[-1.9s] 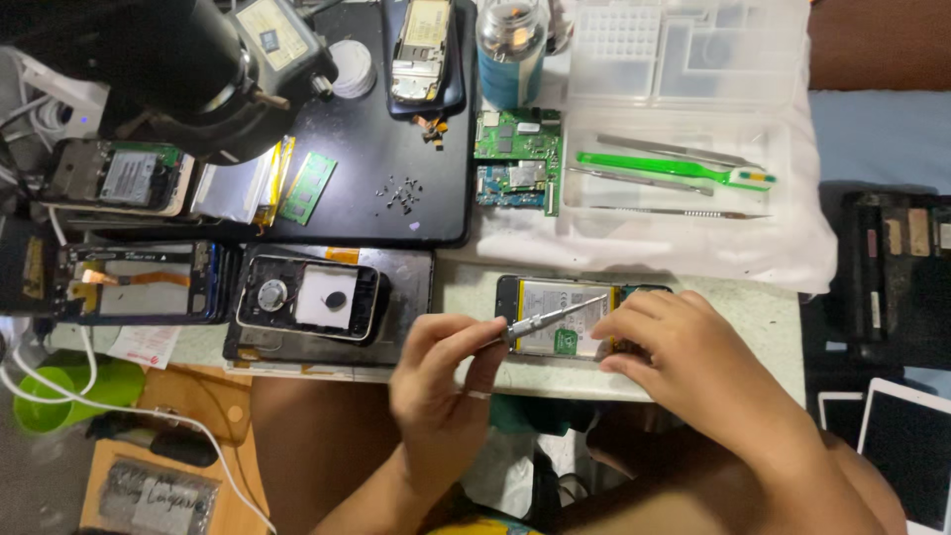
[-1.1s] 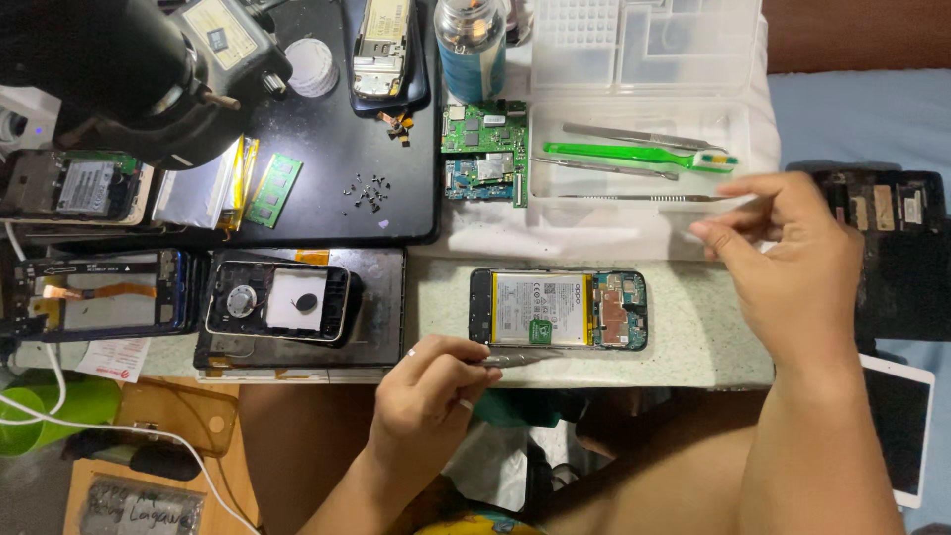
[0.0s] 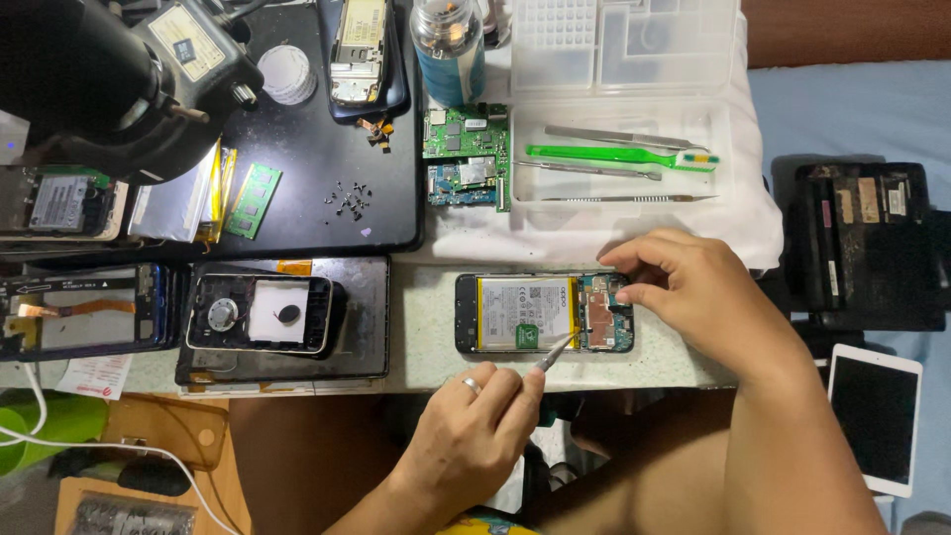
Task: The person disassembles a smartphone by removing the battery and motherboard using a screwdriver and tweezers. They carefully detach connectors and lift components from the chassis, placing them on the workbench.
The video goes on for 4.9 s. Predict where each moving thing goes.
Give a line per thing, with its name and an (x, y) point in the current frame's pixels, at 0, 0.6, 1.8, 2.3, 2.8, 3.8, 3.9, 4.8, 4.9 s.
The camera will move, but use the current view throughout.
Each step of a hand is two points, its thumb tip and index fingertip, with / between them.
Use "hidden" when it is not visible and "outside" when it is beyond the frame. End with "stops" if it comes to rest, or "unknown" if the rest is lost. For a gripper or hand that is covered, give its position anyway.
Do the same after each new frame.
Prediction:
opened black smartphone chassis: (544, 314) (522, 306) (533, 286) (536, 298) (535, 306) (521, 312) stops
precision screwdriver with red cap: (547, 361) (506, 371) (518, 401) (506, 339) (529, 356) (525, 377) (526, 378) (525, 380) (524, 387)
silver phone battery with yellow edges: (526, 314) (526, 314) (511, 285) (506, 307) stops
left hand: (523, 405)/(535, 369) (511, 388)/(475, 369) (530, 418)/(494, 404) (495, 358)/(492, 329) (520, 377)/(525, 350) (516, 397)/(509, 384) (519, 398)/(514, 387) (506, 395)/(508, 388) (507, 400)/(509, 395)
right hand: (623, 297)/(608, 261) (589, 366)/(558, 274) (619, 317)/(613, 283) (660, 280)/(659, 264) (620, 304)/(605, 263) (614, 323)/(599, 283) (608, 334)/(595, 292) (578, 357)/(554, 325) (579, 353)/(574, 325)

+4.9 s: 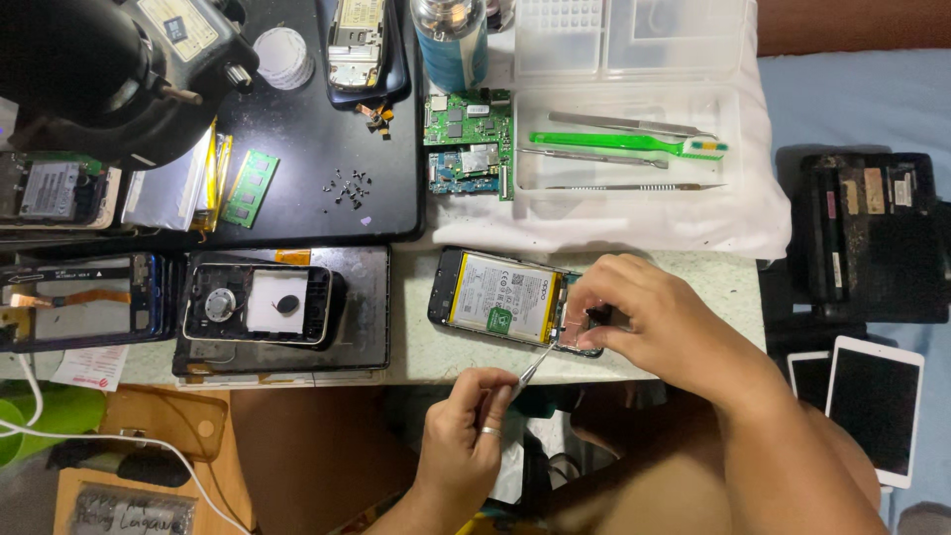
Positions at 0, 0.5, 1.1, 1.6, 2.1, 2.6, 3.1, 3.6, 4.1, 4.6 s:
precision screwdriver with red cap: (525, 377) (485, 347) (485, 333) (484, 332) (489, 329) (492, 327) (501, 344) (566, 341) (576, 346) (572, 357)
left hand: (507, 390)/(509, 385) (496, 355)/(490, 350) (496, 349)/(492, 344) (502, 346)/(490, 342) (505, 342)/(494, 344) (504, 340)/(493, 342) (515, 356)/(500, 333) (538, 389)/(560, 337) (565, 381)/(563, 339) (567, 401)/(582, 353)
right hand: (581, 343)/(577, 316) (581, 351)/(559, 339) (731, 190)/(725, 219) (684, 242)/(691, 223) (658, 261)/(659, 256) (657, 264)/(662, 253) (637, 293)/(629, 271) (614, 317)/(606, 291) (623, 310)/(609, 284) (626, 312)/(610, 287)

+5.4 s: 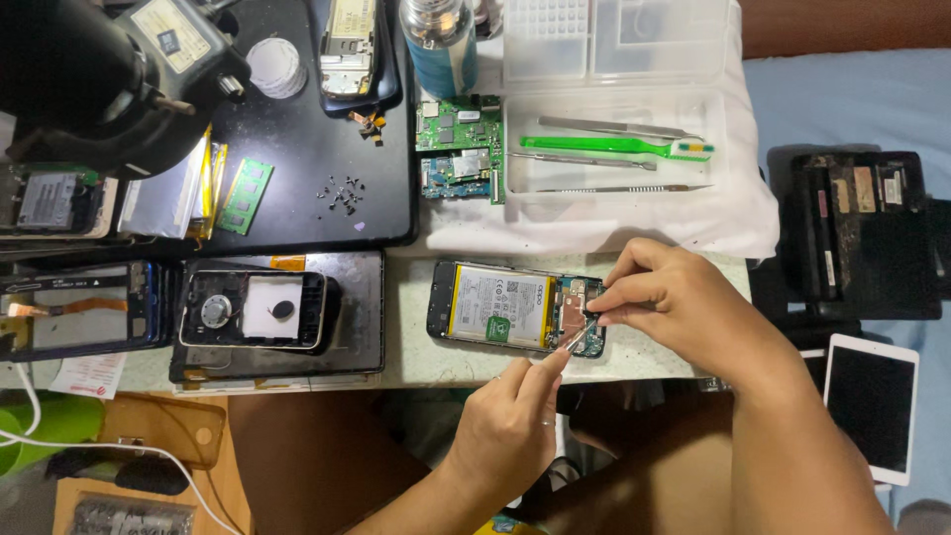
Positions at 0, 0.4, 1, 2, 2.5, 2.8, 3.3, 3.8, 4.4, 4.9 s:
precision screwdriver with red cap: (568, 346) (539, 347) (537, 346) (528, 330) (526, 328) (523, 323) stops
tiny black phone camera module: (590, 311) (586, 315) (606, 274) (404, 155) hidden hidden hidden hidden hidden hidden
left hand: (555, 384)/(561, 353) (514, 398)/(532, 355) (511, 400)/(530, 355) (506, 362)/(517, 336) (505, 364)/(515, 333) (503, 354)/(511, 327) (498, 354)/(506, 330) (499, 351)/(505, 329) stops
right hand: (607, 326)/(595, 305) (598, 328)/(593, 312) (609, 282)/(606, 274) (406, 143)/(411, 134) (469, 100)/(480, 106) (648, 229)/(644, 233) (668, 227)/(639, 245) (754, 232)/(788, 185) (746, 220)/(774, 219) (773, 222)/(785, 220)

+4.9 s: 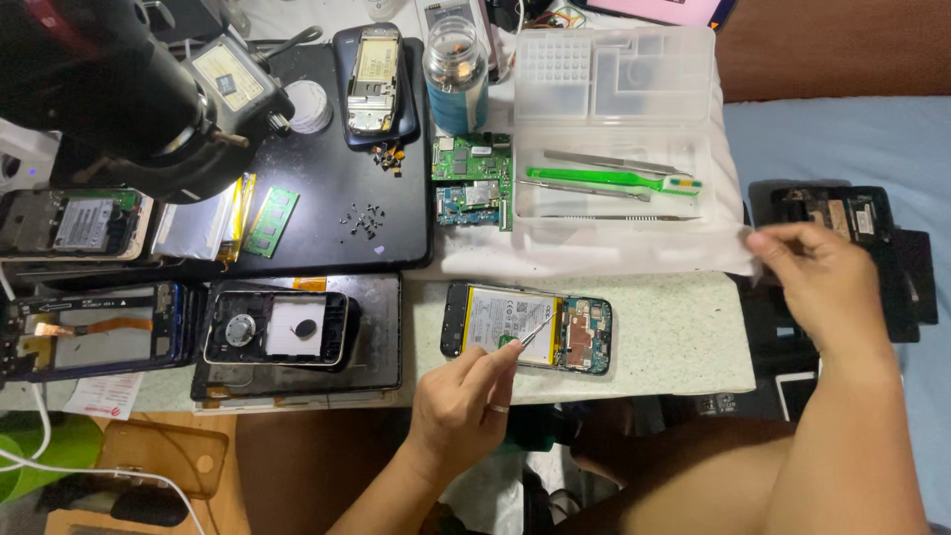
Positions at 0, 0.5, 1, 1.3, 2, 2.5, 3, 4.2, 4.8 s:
opened black smartphone chassis: (526, 327) (526, 327) (526, 327) (526, 327) (522, 322) (521, 322) (523, 322) (545, 324) (546, 314)
precision screwdriver with red cap: (525, 342) (524, 340) (526, 341) (532, 345) (526, 337) (519, 337) (514, 334) (493, 348) (465, 287)
left hand: (512, 363)/(517, 342) (509, 364)/(515, 340) (511, 363)/(517, 342) (513, 370)/(523, 351) (511, 364)/(519, 341) (506, 362)/(511, 339) (504, 357)/(504, 340) (464, 389)/(478, 353) (438, 327)/(457, 287)
right hand: (750, 247)/(761, 245) (746, 251)/(755, 243) (772, 254)/(778, 246) (687, 281)/(691, 269) (592, 338)/(562, 308) (588, 331)/(569, 297) (549, 375)/(553, 350) (553, 362)/(552, 335) (534, 358)/(524, 341)

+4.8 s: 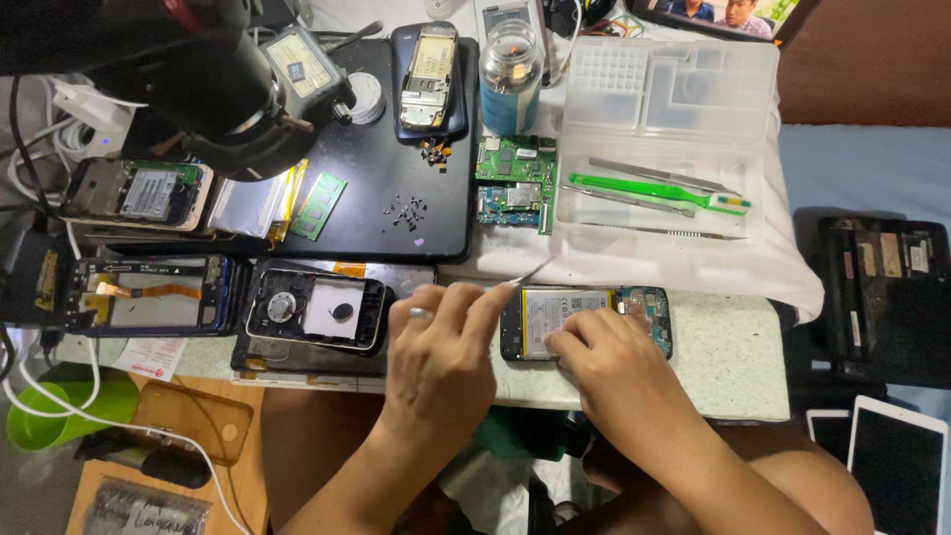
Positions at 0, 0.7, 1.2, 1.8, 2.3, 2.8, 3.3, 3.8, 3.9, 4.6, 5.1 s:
opened black smartphone chassis: (585, 321) (633, 309) (590, 309) (591, 307) (583, 310) (583, 313) (581, 323) (581, 319) (581, 321) (582, 313) (595, 304)
precision screwdriver with red cap: (511, 287) (600, 182) stops
silver phone battery with yellow edges: (562, 317) (562, 317) (562, 317) (562, 317) (562, 317) (562, 317) (562, 317) (562, 317) (562, 317) (569, 313) (594, 319)
left hand: (480, 323)/(504, 286) (592, 289)/(614, 263) (550, 356)/(563, 316) (558, 351)/(566, 325) (565, 341)/(562, 335) (565, 361)/(567, 349) (561, 360)/(567, 353) (555, 364)/(566, 356) (565, 359)/(563, 356) (558, 350)/(553, 347) (585, 355)/(580, 359)
right hand: (566, 364)/(558, 347) (574, 360)/(567, 345) (583, 353)/(573, 334) (584, 349)/(572, 333) (588, 343)/(583, 323) (579, 359)/(581, 342) (593, 367)/(592, 340) (595, 368)/(598, 354) (599, 370)/(598, 356) (609, 371)/(607, 353) (605, 344)/(591, 305)

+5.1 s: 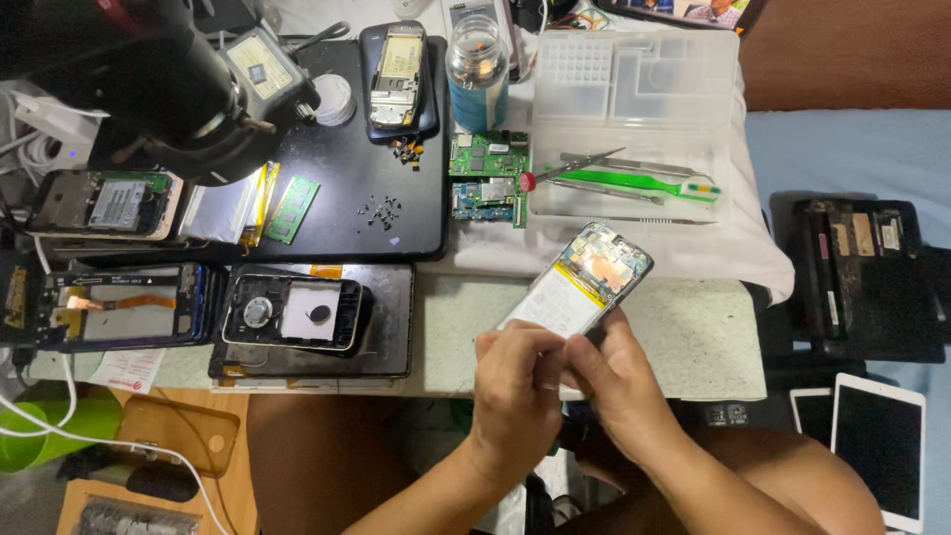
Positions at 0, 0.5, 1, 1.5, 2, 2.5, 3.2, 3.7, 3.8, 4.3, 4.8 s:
opened black smartphone chassis: (572, 294) (575, 307) (588, 301) (592, 300) (583, 319) (568, 318) (617, 313) (632, 296) (635, 296) (641, 280) (600, 283)
silver phone battery with yellow edges: (556, 309) (568, 322) (578, 314) (581, 309) (572, 329) (569, 313) (577, 311) (563, 288) (567, 290) (547, 307) (541, 312)
left hand: (564, 346)/(559, 350) (586, 361)/(578, 359) (593, 370)/(576, 332) (602, 374)/(577, 331) (598, 406)/(579, 392) (604, 380)/(586, 401) (575, 347)/(546, 368) (555, 309)/(527, 268) (556, 307)/(539, 275) (556, 327)/(539, 297) (537, 324)/(534, 296)
right hand: (584, 334)/(571, 296) (580, 306)/(564, 258) (585, 324)/(568, 258) (609, 309)/(564, 266) (589, 347)/(578, 245) (587, 333)/(541, 292) (662, 281)/(577, 274) (678, 265)/(607, 260) (680, 263)/(605, 257) (636, 293)/(604, 235) (594, 273)/(561, 239)

